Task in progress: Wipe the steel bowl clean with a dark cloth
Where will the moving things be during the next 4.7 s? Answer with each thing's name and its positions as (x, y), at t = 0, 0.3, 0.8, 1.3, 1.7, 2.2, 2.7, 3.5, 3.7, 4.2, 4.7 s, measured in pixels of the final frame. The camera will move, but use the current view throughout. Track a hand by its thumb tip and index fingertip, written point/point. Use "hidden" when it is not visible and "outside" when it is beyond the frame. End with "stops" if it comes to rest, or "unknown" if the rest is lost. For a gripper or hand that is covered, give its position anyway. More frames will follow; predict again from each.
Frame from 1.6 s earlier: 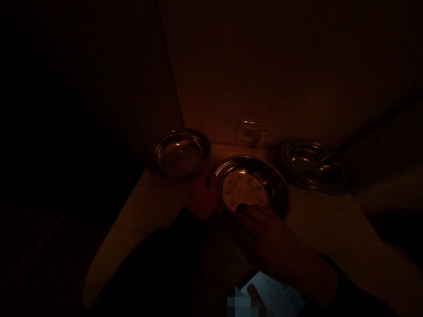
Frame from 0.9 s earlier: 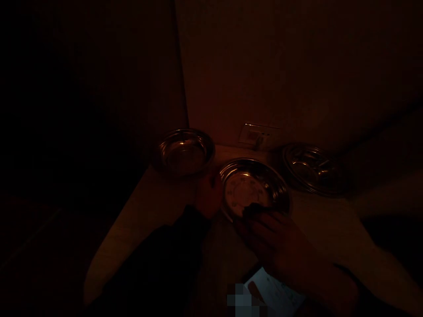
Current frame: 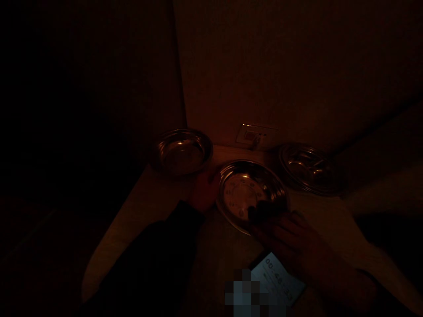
dark cloth: (263, 210) (265, 210) (253, 210) (262, 211) (253, 212) (249, 213) (246, 214) (261, 217) (258, 219) (255, 215) (252, 216)
right hand: (271, 237)/(249, 228) (269, 236)/(246, 226) (248, 234)/(230, 221) (267, 242)/(246, 230) (250, 237)/(228, 224) (241, 235)/(223, 221) (234, 234)/(219, 220) (262, 246)/(239, 235) (255, 246)/(233, 236) (252, 238)/(232, 224) (253, 239)/(232, 226)

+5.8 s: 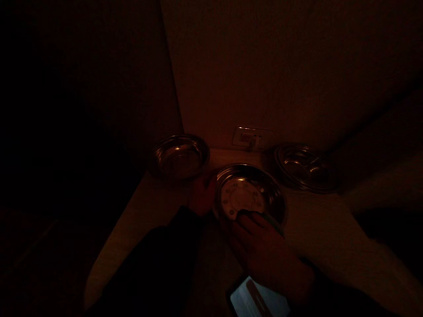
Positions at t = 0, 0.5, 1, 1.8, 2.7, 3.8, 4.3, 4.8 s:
steel bowl with embossed base: (248, 199) (249, 201) (248, 202) (247, 202) (249, 205) (249, 207) stops
dark cloth: (246, 216) (251, 218) (263, 216) (289, 209) (250, 194) (249, 204) (248, 202) (245, 209)
right hand: (234, 237)/(220, 226) (243, 241)/(224, 230) (268, 246)/(248, 235) (300, 223)/(282, 217) (263, 197)/(255, 186) (258, 213)/(245, 196) (257, 200)/(249, 188) (257, 218)/(242, 202)

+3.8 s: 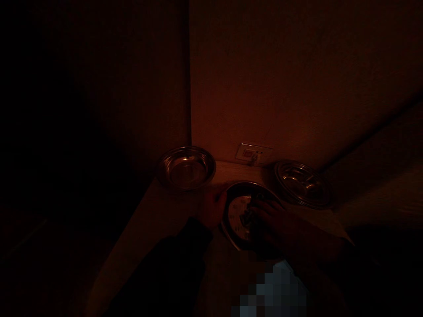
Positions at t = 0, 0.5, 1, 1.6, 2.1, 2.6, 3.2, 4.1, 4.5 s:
dark cloth: (252, 216) (251, 214) (249, 221) (241, 215) (239, 213) (240, 219) (237, 212) (246, 230) (236, 201)
right hand: (261, 225)/(248, 208) (260, 212)/(252, 200) (260, 229)/(246, 214) (239, 213)/(231, 208) (239, 212)/(232, 209) (235, 223)/(228, 219) (231, 215)/(224, 208) (245, 239)/(233, 232) (236, 209)/(228, 201)

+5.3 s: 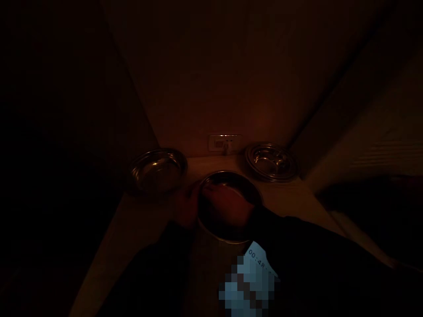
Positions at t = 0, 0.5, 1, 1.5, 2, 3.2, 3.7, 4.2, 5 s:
steel bowl with embossed base: (229, 207) (229, 203) (227, 201) (227, 200) (229, 199) (234, 192) (231, 193) stops
dark cloth: (210, 197) (211, 189) (217, 220) (228, 218) (227, 220) (214, 210) (233, 211) (227, 212) (231, 211)
left hand: (199, 184)/(203, 181) (197, 182)/(203, 181) (191, 182)/(199, 182) (191, 181)/(198, 179) (191, 181)/(197, 178) (196, 187)/(199, 187) (195, 187)/(198, 185) (192, 186)/(194, 184) (193, 183)/(198, 182)
right hand: (210, 202)/(203, 198) (207, 191)/(209, 183) (221, 237)/(212, 230) (244, 237)/(226, 229) (234, 239)/(219, 226) (218, 229)/(207, 213) (242, 228)/(230, 214) (234, 226)/(222, 214) (242, 227)/(226, 217)

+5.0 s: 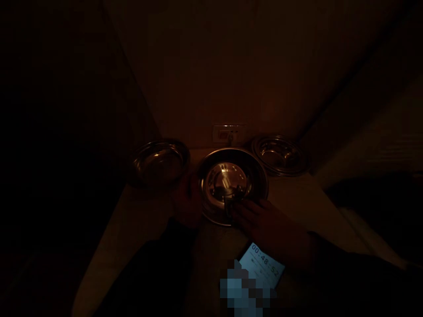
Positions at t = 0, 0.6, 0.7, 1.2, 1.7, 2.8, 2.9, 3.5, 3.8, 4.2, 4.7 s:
dark cloth: (233, 206) (226, 210) (223, 208) (216, 200) (234, 201) (218, 202) (236, 201) (222, 206) (228, 206) (216, 197) (238, 201)
left hand: (194, 176)/(199, 175) (191, 171)/(199, 178) (188, 171)/(201, 176) (198, 182)/(198, 174) (196, 179)/(198, 169) (197, 177)/(196, 168) (198, 177)/(197, 169) (195, 174)/(193, 165) (191, 171)/(198, 169) stops
right hand: (244, 223)/(227, 212) (236, 227)/(223, 216) (232, 225)/(218, 213) (219, 216)/(208, 199) (237, 218)/(229, 206) (222, 217)/(212, 201) (241, 219)/(229, 206) (229, 222)/(217, 210) (232, 223)/(221, 210) (217, 215)/(207, 199) (241, 220)/(231, 209)

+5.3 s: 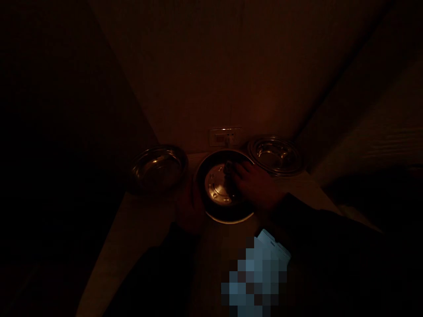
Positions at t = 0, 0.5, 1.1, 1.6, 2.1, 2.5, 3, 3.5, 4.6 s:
steel bowl with embossed base: (227, 186) (228, 184) (227, 184) (223, 181) (228, 184) (226, 184) (223, 178) (224, 177) (227, 180)
dark cloth: (231, 176) (211, 184) (213, 192) (201, 184) (216, 204) (218, 206) (212, 197) (208, 197) (228, 200)
left hand: (196, 183)/(196, 173) (194, 182)/(194, 174) (194, 182)/(193, 175) (191, 182)/(192, 173) (191, 181)/(192, 174) (190, 175)/(192, 169) (187, 178)/(192, 173) (188, 179)/(185, 168) (190, 175)/(192, 166)
right hand: (235, 181)/(227, 174) (216, 191)/(205, 180) (213, 202)/(205, 196) (199, 195)/(194, 188) (217, 212)/(212, 203) (230, 222)/(215, 209) (219, 213)/(208, 199) (216, 214)/(204, 198) (234, 215)/(221, 204)

